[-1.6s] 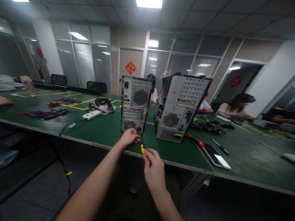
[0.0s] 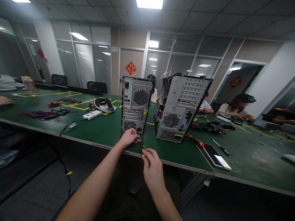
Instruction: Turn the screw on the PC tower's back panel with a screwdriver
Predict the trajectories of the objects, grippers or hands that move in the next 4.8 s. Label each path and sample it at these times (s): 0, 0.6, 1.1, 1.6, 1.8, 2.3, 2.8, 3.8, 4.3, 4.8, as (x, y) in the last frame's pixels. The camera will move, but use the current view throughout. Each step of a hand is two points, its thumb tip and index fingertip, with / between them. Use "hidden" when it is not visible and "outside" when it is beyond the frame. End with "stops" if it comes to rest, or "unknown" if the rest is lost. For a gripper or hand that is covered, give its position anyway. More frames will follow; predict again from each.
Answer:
left hand: (139, 136)/(136, 133) (139, 136)/(136, 134) (139, 136)/(136, 134) (138, 136)/(136, 134) (139, 136)/(136, 134) (139, 136)/(136, 134) (139, 136)/(136, 134) (139, 136)/(136, 134) (129, 124)/(125, 126) (128, 121)/(123, 117)

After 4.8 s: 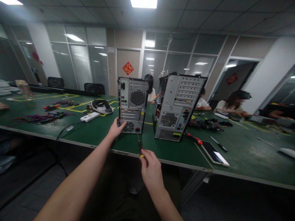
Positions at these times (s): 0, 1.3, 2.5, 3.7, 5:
right hand: (144, 157)/(139, 150) (143, 157)/(141, 151) (141, 149)/(140, 148) (140, 148)/(140, 144) (138, 149)/(140, 146)

